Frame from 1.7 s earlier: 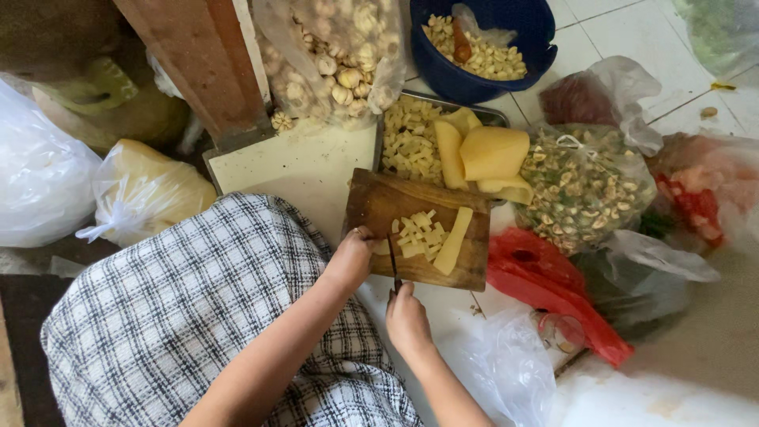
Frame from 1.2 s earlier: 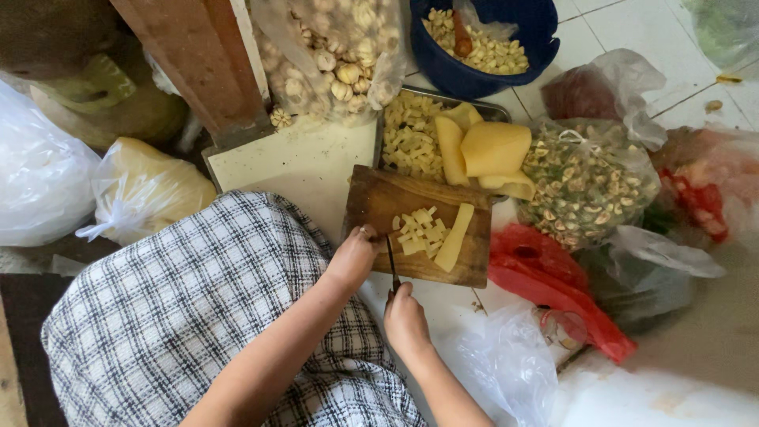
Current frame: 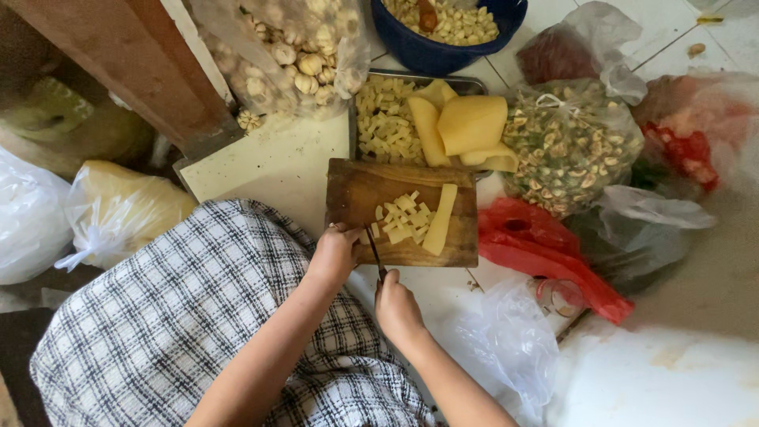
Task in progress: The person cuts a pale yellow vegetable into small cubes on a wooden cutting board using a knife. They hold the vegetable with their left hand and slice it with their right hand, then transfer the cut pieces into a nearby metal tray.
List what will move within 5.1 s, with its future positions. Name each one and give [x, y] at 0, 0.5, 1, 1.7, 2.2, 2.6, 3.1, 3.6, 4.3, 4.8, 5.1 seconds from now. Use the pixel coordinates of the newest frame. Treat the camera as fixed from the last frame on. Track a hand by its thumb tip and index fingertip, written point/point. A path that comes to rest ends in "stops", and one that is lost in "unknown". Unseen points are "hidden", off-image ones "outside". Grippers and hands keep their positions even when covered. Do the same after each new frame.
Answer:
small dark-handled knife: [377, 255] [373, 258] [450, 245] hidden hidden hidden hidden hidden hidden [476, 279] [441, 247]
long pale yellow vegetable strip: [440, 221] [440, 221] [440, 221] [440, 221] [440, 221] [440, 221] [440, 221] [440, 221] [432, 215] [391, 213] [390, 217]
handful of pale yellow vegetable cubes: [403, 218] [403, 218] [403, 218] [408, 227] [391, 148] [389, 136] stops
small bunch of pale yellow vegetable cubes: hidden hidden hidden hidden [407, 240] [407, 240] [412, 243] [393, 174] hidden hidden hidden
left hand: [358, 247]/[361, 230] [356, 247]/[359, 239] [371, 259]/[374, 213] [398, 247]/[415, 226] [402, 169]/[410, 152] [400, 227]/[429, 180] [422, 254]/[430, 230] [410, 185]/[409, 180] [410, 246]/[435, 220] [367, 222]/[393, 208] [371, 231]/[391, 211]
right hand: [380, 284]/[392, 281] [391, 274]/[385, 288] [435, 269]/[443, 265] [453, 270]/[468, 266] [447, 278]/[466, 271] [451, 274]/[466, 269] [448, 275]/[467, 272] [447, 277]/[464, 270] [456, 271]/[471, 262] [463, 290]/[468, 298] [435, 265]/[435, 270]

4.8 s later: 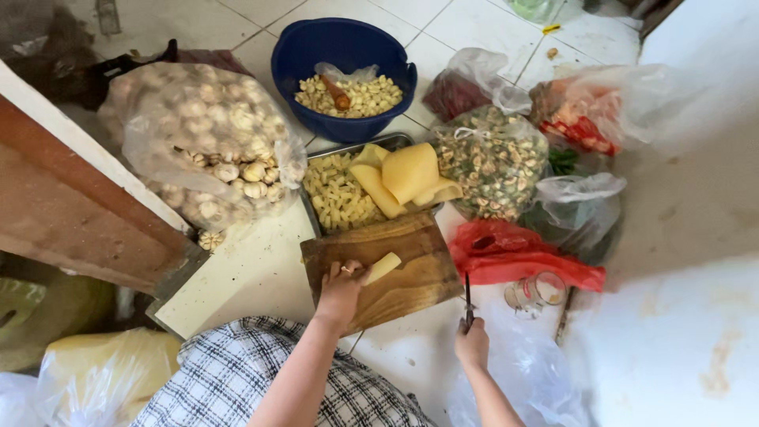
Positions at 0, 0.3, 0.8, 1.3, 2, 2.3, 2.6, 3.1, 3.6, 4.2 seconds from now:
small dark-handled knife: [468, 300] [427, 285] [404, 292] [405, 297] [400, 297] [402, 299] [401, 301] [403, 305] [401, 293] [397, 305]
long pale yellow vegetable strip: [372, 274] [373, 278] [376, 284] [379, 284] [373, 288] stops
left hand: [352, 289]/[372, 267] [360, 296]/[371, 271] [353, 304]/[379, 278] [352, 307]/[380, 279] [352, 310]/[381, 286] [353, 311]/[382, 286] [355, 312]/[382, 287] [357, 313]/[383, 288] [357, 309]/[378, 283] [357, 308]/[375, 285]
right hand: [463, 316]/[470, 321] [429, 304]/[431, 308] [411, 315]/[419, 314] [412, 322]/[420, 326] [407, 322]/[415, 324] [408, 323]/[417, 328] [407, 326]/[416, 330] [409, 330]/[419, 332] [409, 321]/[417, 325] [404, 327]/[413, 329]

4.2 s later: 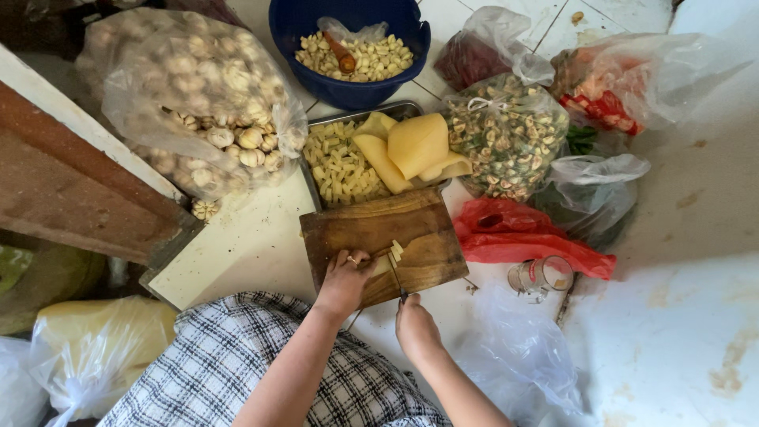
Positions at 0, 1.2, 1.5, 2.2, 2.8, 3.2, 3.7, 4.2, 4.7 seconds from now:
left hand: [356, 284]/[376, 261] [347, 287]/[358, 265] [345, 285]/[361, 262] [345, 285]/[360, 262] [357, 288]/[368, 267] stops

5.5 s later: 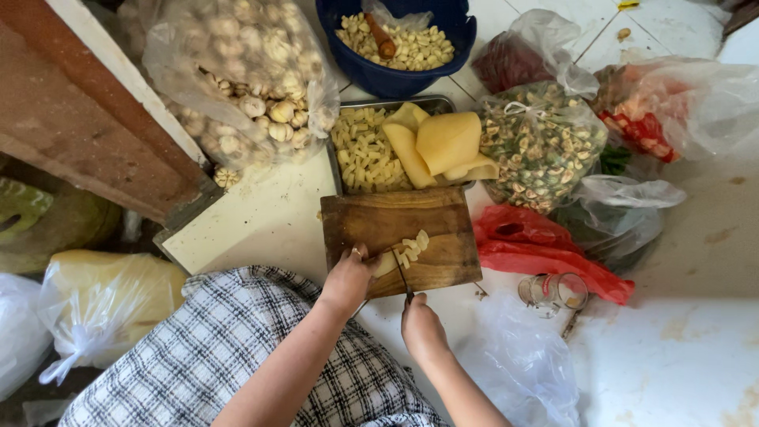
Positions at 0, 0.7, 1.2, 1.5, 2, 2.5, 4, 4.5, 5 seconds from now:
left hand: [368, 279]/[381, 257] [372, 278]/[379, 254] [371, 278]/[379, 257] [372, 281]/[370, 245] [382, 279]/[390, 255] [375, 279]/[386, 254] stops
right hand: [408, 303]/[417, 306] [407, 302]/[414, 307] [411, 295]/[410, 301] [403, 296]/[409, 299] [410, 291]/[416, 295] [396, 295]/[401, 299] [396, 313]/[404, 317] [398, 312]/[406, 319] [398, 305]/[405, 315]

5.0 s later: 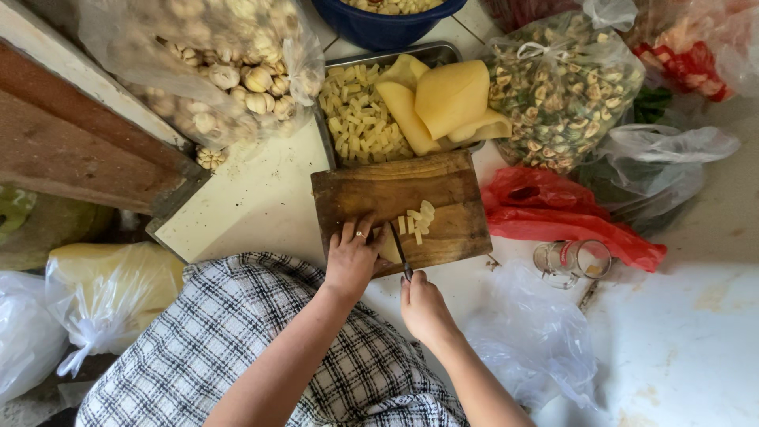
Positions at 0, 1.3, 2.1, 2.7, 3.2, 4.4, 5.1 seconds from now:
small dark-handled knife: [402, 253] [399, 258] [418, 240] [418, 239] [410, 249] stops
left hand: [385, 263]/[385, 226] [383, 264]/[385, 226] [385, 259]/[389, 218] [380, 256]/[401, 235] [382, 258]/[398, 237] stops
right hand: [404, 280]/[413, 288] [410, 283]/[404, 295] [419, 266]/[426, 269] [420, 269]/[427, 272] [409, 282]/[419, 284] stops

